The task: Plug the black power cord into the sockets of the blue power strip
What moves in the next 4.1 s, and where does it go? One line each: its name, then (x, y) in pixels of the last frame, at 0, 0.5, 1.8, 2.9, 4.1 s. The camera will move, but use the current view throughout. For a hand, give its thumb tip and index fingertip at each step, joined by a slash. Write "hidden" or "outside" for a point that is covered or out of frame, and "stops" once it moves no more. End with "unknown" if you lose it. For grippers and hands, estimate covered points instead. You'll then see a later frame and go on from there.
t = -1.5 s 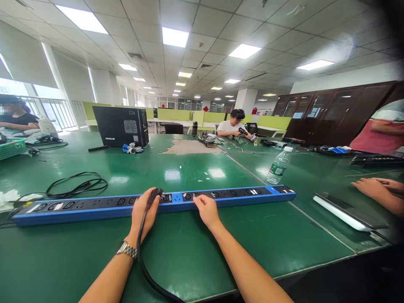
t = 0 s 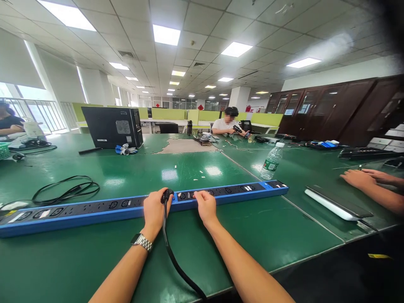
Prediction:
black power cord with plug: (166, 240) (161, 240) (175, 242) (177, 238) (225, 235)
right hand: (196, 192)/(194, 200) (194, 193)/(193, 202) (181, 204)/(184, 212) (178, 206)/(179, 206) (207, 188)/(207, 195)

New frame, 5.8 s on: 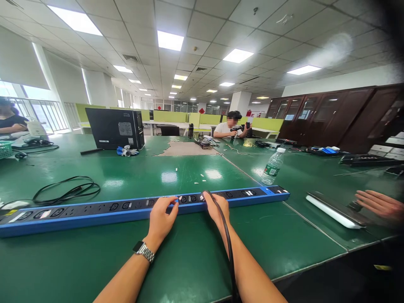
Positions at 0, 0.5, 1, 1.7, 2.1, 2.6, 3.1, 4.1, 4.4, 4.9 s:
black power cord with plug: (228, 237) (227, 237) (230, 236) (220, 239) (220, 239) (220, 239) (225, 237) (134, 246) (116, 248) (129, 242)
left hand: (176, 203)/(178, 199) (175, 203)/(177, 199) (175, 203)/(177, 200) (175, 203)/(178, 200) (175, 203)/(177, 200) (175, 203)/(177, 200) (184, 208)/(186, 197) (140, 191)/(138, 192) (125, 194)/(126, 195) (140, 197)/(139, 195)
right hand: (206, 191)/(206, 204) (207, 191)/(205, 198) (207, 192)/(205, 194) (202, 196)/(203, 194) (200, 197)/(204, 196) (201, 196)/(201, 197) (187, 203)/(184, 206) (195, 198)/(192, 206) (204, 193)/(201, 201) (199, 195)/(198, 193)

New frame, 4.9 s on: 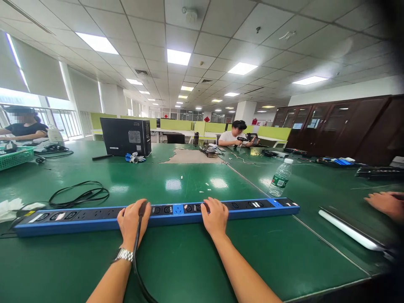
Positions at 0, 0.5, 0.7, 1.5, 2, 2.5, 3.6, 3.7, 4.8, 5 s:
black power cord with plug: (135, 248) (136, 246) (143, 243) (150, 248) (151, 246) (151, 248) (141, 230) (141, 230) (143, 232) (161, 237)
left hand: (147, 204)/(147, 201) (147, 202)/(143, 206) (150, 202)/(147, 208) (150, 200)/(147, 206) (150, 200)/(148, 206) (150, 201)/(147, 206) (149, 203)/(147, 206) (149, 204)/(148, 206) (156, 204)/(152, 208) (168, 207)/(165, 204)

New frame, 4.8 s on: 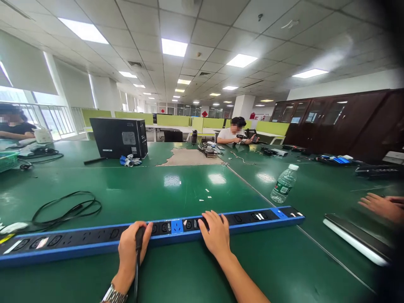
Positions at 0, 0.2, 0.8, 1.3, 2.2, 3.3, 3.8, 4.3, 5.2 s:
black power cord with plug: (138, 261) (159, 265) (183, 263) (182, 276) (175, 257) (180, 253) (196, 253) (231, 256) (226, 265)
left hand: (151, 225)/(147, 229) (165, 227)/(162, 223) (184, 224)/(182, 223) (184, 225)/(180, 220) (178, 226)/(177, 222) (168, 234)/(169, 219) (162, 239)/(156, 220) stops
right hand: (202, 220)/(202, 215) (203, 221)/(202, 216) (202, 227)/(200, 219) (196, 243)/(194, 230) (185, 238)/(183, 226) (176, 228)/(174, 221) (188, 218)/(189, 212) (208, 213)/(207, 215) (205, 216)/(209, 214)

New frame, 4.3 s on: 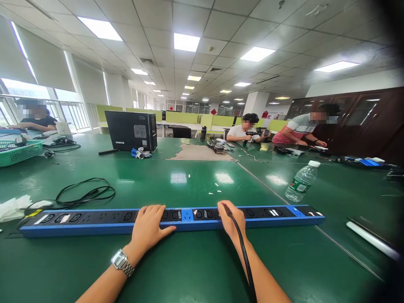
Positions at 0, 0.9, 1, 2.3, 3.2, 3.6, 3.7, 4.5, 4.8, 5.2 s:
black power cord with plug: (243, 247) (238, 255) (238, 257) (238, 244) (190, 246) (190, 252) (191, 252) (192, 253) (192, 251) (192, 249)
right hand: (219, 204)/(217, 206) (216, 206)/(219, 205) (216, 206)/(220, 205) (219, 216)/(221, 209) (187, 213)/(191, 211) stops

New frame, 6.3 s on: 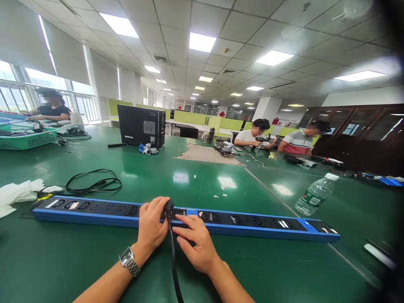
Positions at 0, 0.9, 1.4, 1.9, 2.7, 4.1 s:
black power cord with plug: (173, 249) (139, 248) (142, 248) (137, 249) (132, 248) (143, 251)
left hand: (166, 210)/(170, 199) (157, 204)/(160, 201) (159, 205)/(161, 201) (153, 202)/(155, 201) (153, 203)/(153, 201) (161, 214)/(164, 206)
right hand: (181, 236)/(171, 230) (186, 230)/(179, 226) (185, 229)/(180, 227) (185, 229)/(180, 228) (185, 229)/(180, 229) (185, 229)/(180, 231)

